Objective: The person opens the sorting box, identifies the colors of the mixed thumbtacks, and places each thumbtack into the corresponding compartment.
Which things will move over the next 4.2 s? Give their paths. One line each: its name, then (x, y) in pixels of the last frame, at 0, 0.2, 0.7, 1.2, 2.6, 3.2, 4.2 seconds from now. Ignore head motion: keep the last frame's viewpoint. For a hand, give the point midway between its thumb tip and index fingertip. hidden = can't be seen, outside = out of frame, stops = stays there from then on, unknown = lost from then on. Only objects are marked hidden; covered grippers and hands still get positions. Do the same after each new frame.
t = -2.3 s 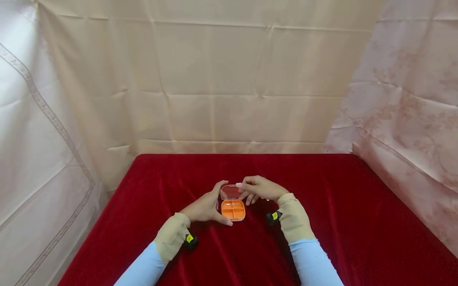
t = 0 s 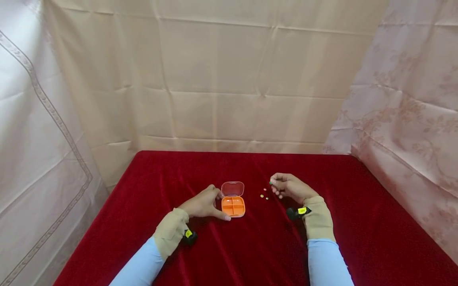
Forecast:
green thumbtack: (271, 184) (273, 179) (273, 179) (274, 179) (266, 183) (261, 187) (260, 189)
right hand: (272, 183) (273, 180) (275, 182) (275, 181) (268, 185) (263, 188) (262, 188)

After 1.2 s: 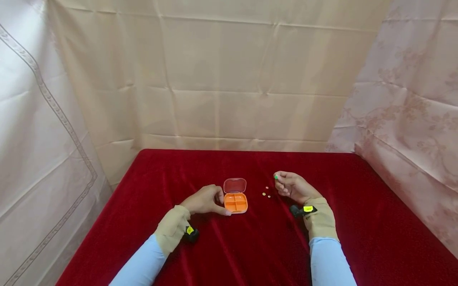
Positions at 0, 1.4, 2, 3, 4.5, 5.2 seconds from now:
green thumbtack: (276, 177) (268, 182) (263, 186) (262, 187) (255, 190) (253, 191)
right hand: (277, 179) (270, 183) (265, 186) (264, 187) (257, 190) (254, 191)

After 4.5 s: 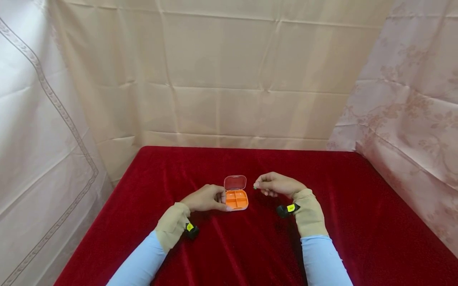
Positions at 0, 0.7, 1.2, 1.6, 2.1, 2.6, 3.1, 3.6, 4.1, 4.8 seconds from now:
green thumbtack: (255, 188) (253, 188) (248, 191) (247, 193) (247, 192) (245, 193) (241, 195) (238, 197) (235, 197) (233, 200)
right hand: (257, 188) (254, 189) (250, 191) (249, 193) (249, 193) (247, 195) (244, 195) (239, 198) (237, 198) (234, 200)

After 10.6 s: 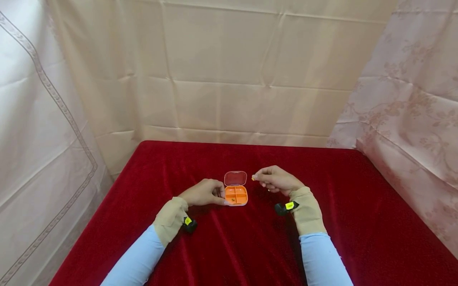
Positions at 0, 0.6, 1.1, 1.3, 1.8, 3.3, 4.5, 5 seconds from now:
yellow thumbtack: (253, 179) (248, 180) (246, 182) (244, 183) (243, 183) hidden hidden hidden
right hand: (256, 179) (252, 181) (248, 183) (248, 183) (246, 183) (235, 192) (270, 184) (269, 184)

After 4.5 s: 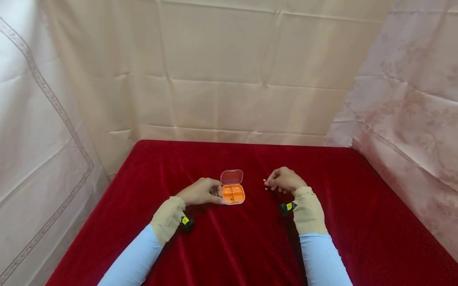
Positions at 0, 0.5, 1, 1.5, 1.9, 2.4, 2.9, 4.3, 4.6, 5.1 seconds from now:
white thumbtack: (266, 188) (266, 182) (273, 163) (270, 166) (264, 170) (259, 172) (255, 174) (248, 177) stops
right hand: (267, 183) (266, 183) (275, 166) (271, 170) (265, 173) (259, 175) (257, 177) (250, 179) stops

